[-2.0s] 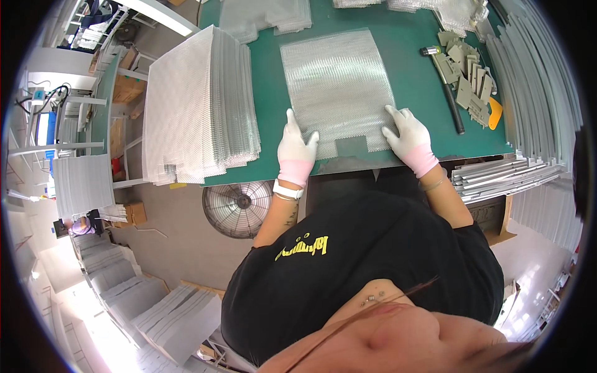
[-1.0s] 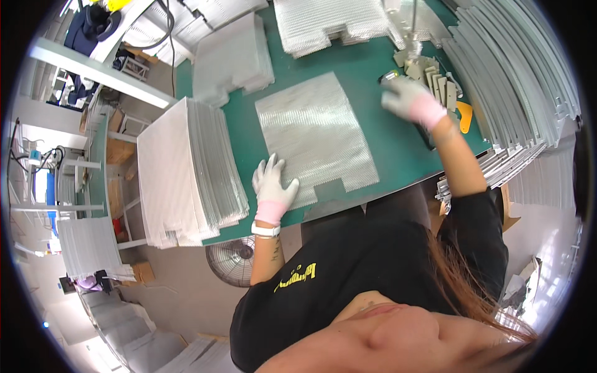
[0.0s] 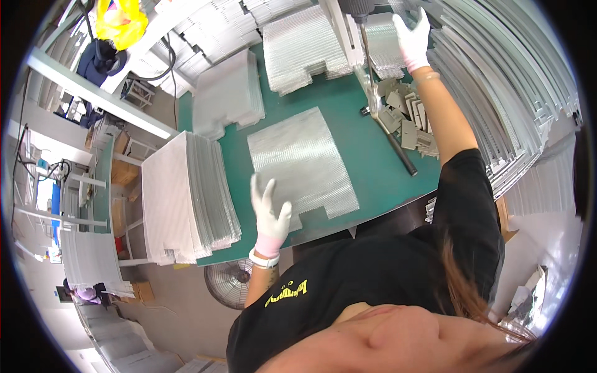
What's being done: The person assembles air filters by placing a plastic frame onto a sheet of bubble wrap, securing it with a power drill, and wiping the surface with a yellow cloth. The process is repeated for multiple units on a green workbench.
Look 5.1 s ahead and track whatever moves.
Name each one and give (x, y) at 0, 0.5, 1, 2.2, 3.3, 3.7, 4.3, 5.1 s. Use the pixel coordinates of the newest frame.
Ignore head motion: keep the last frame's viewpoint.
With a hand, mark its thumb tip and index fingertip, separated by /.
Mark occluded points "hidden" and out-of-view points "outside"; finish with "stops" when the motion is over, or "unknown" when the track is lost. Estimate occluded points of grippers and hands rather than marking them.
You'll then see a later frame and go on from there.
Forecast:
notched silver mesh sheet: (386, 42) (239, 131) (295, 166) (309, 185) (312, 187) (311, 187) stops
gray-green plastic handle plate: hidden hidden hidden (412, 132) (337, 249) (335, 240) stops
left hand: (293, 203)/(275, 179) (279, 183)/(262, 165) (290, 211)/(262, 188) (302, 229)/(288, 201) (326, 252)/(324, 244) (314, 240)/(320, 235) stops
right hand: (393, 18)/(423, 9) (347, 180)/(361, 141) (348, 192)/(349, 158) (417, 138)/(409, 118) (343, 248)/(338, 244) (342, 235)/(341, 235) (342, 237)/(343, 238) (343, 238)/(344, 240)

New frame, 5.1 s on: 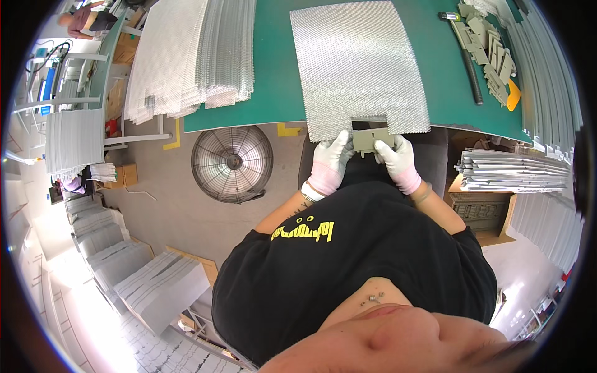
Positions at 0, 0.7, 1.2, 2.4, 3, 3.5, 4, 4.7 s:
notched silver mesh sheet: (358, 67) (355, 67) (354, 67) (383, 84) (382, 53) (374, 36) stops
gray-green plastic handle plate: (371, 140) (368, 142) (366, 135) (414, 145) (401, 107) (372, 79) stops
aluminum frame strip: hidden hidden hidden hidden (495, 170) (447, 144) (368, 147) (430, 147)
left hand: (343, 132)/(351, 132) (359, 140)/(367, 141) (353, 136)/(364, 132) (402, 135)/(412, 107) (393, 108)/(400, 78) (399, 161)/(413, 151) (189, 121)/(236, 124) (324, 133)/(297, 109)
right hand: (376, 140)/(374, 144) (390, 128)/(386, 133) (390, 129)/(389, 131) (415, 133)/(408, 131) (443, 161)/(442, 153) (446, 164)/(453, 164) (500, 168)/(483, 148) (438, 48)/(430, 49)

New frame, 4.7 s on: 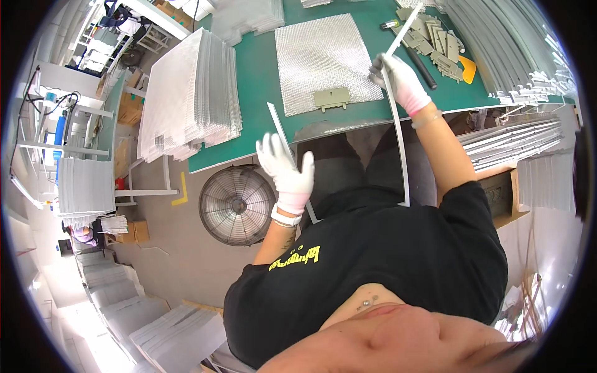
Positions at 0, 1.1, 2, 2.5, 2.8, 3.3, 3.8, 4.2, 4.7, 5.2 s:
notched silver mesh sheet: (325, 62) (329, 75) (326, 61) (320, 66) (321, 63) (286, 64) outside outside (298, 10) (309, 43)
gray-green plastic handle plate: (331, 97) (320, 120) (336, 96) (334, 99) (339, 101) (314, 133) (293, 24) (309, 33) (322, 78) (324, 91)
aluminum frame strip: (399, 140) (394, 139) (406, 145) (407, 145) (409, 144) (406, 164) (331, 125) (330, 106) (330, 101) (329, 101)
left hand: (303, 152)/(275, 135) (358, 116)/(369, 108) (377, 83)/(385, 82) (271, 106)/(272, 101) (289, 119)/(275, 94) (244, 156)/(237, 134) (201, 56)/(193, 45) (246, 56)/(236, 49) (244, 66)/(238, 50) (271, 83)/(265, 68)
right hand: (383, 55)/(378, 59) (385, 118)/(388, 88) (390, 98)/(386, 81) (376, 83)/(376, 83) (387, 87)/(384, 86) (383, 106)/(369, 79) outside (376, 12)/outside (386, 15)/(380, 3) (379, 37)/(370, 25)

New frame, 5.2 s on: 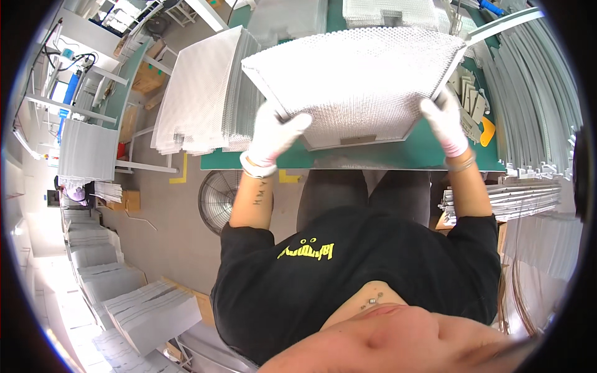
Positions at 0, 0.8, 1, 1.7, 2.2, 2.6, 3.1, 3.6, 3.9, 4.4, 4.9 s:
notched silver mesh sheet: (354, 82) (368, 213) (368, 208) (366, 214) (372, 107) (368, 95) (370, 105) (360, 121) (347, 124) (340, 107) (339, 107)
gray-green plastic handle plate: (358, 140) (358, 145) (359, 141) hidden hidden (361, 130) (361, 143) (358, 150) (350, 153) (341, 152) (342, 152)
aluminum frame strip: (358, 145) (358, 139) (359, 134) (383, 135) (510, 88) (496, 52) (345, 7) (331, 89) (318, 89) (322, 60) (323, 60)
left hand: (308, 114)/(305, 94) (317, 164)/(332, 153) (318, 145)/(327, 139) (374, 144)/(378, 135) (296, 123)/(287, 115) (291, 104)/(285, 99) (290, 102)/(291, 99) (293, 104)/(291, 93) (283, 101)/(232, 81) (271, 82)/(249, 70) (274, 79)/(252, 67)
right hand: (421, 95)/(415, 77) (444, 242)/(459, 230) (448, 235)/(456, 234) (447, 234)/(455, 228) (456, 95)/(453, 82) (440, 85)/(507, 44) (468, 82)/(445, 35) (433, 102)/(399, 81) (404, 97)/(360, 81) (400, 76)/(349, 54) (398, 76)/(350, 55)

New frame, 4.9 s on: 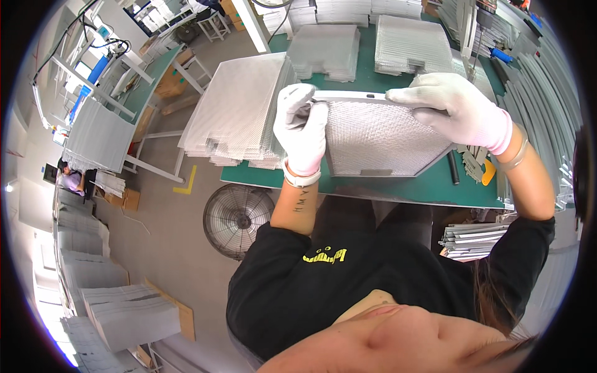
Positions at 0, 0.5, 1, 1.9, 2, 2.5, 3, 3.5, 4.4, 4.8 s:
notched silver mesh sheet: (378, 135) (387, 129) (360, 117) (378, 120) (379, 121) (377, 121) (372, 118) (375, 115) (374, 113) (365, 112)
gray-green plastic handle plate: (376, 173) (385, 171) (369, 148) (336, 108) (336, 109) (336, 112) (331, 109) (336, 104) (341, 100) (349, 100)
aluminum frame strip: (370, 96) (396, 95) (362, 98) (383, 94) (384, 95) (381, 98) (376, 92) (379, 90) (356, 76) (336, 77)
black-handled mallet: (452, 164) (452, 164) (475, 145) (520, 146) (557, 156) (463, 163) stops
power drill with gray screw feeder: hidden hidden hidden hidden hidden hidden hidden (471, 67) (457, 61) (455, 66)
left hand: (323, 105)/(311, 90) (309, 106)/(300, 88) (443, 141)/(455, 140) (458, 133)/(456, 97) (458, 133)/(457, 96) (459, 139)/(458, 119) (457, 130)/(451, 124) (460, 131)/(454, 129) (457, 138)/(459, 130) (458, 141)/(460, 132)
right hand: (425, 116)/(393, 95) (476, 136)/(480, 121) (465, 173)/(469, 157) (521, 188)/(526, 158) (528, 186)/(539, 156) (464, 157)/(466, 135) unknown

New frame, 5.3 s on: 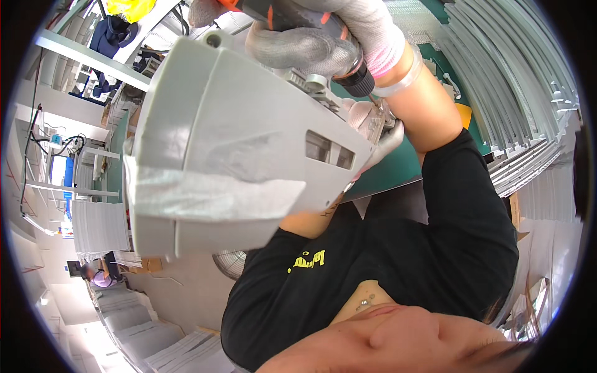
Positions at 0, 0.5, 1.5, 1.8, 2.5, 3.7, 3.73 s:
notched silver mesh sheet: hidden hidden (378, 211) (388, 226) (398, 231) (355, 231) (359, 233)
aluminum frame strip: hidden hidden (401, 170) (400, 200) (406, 219) (348, 190) (348, 198)
power drill with gray screw feeder: (271, 117) (303, 84) (338, 85) (343, 122) (350, 134) hidden hidden
left hand: (394, 119)/(386, 119) (388, 131)/(383, 125) (345, 185)/(343, 167) (364, 205)/(357, 197) (379, 220)/(379, 201) (340, 203)/(321, 184) (347, 210)/(330, 190)
right hand: outside/(279, 39) outside outside (448, 1)/outside (396, 96)/(371, 82) (398, 180)/(351, 124) (403, 201)/(355, 159)

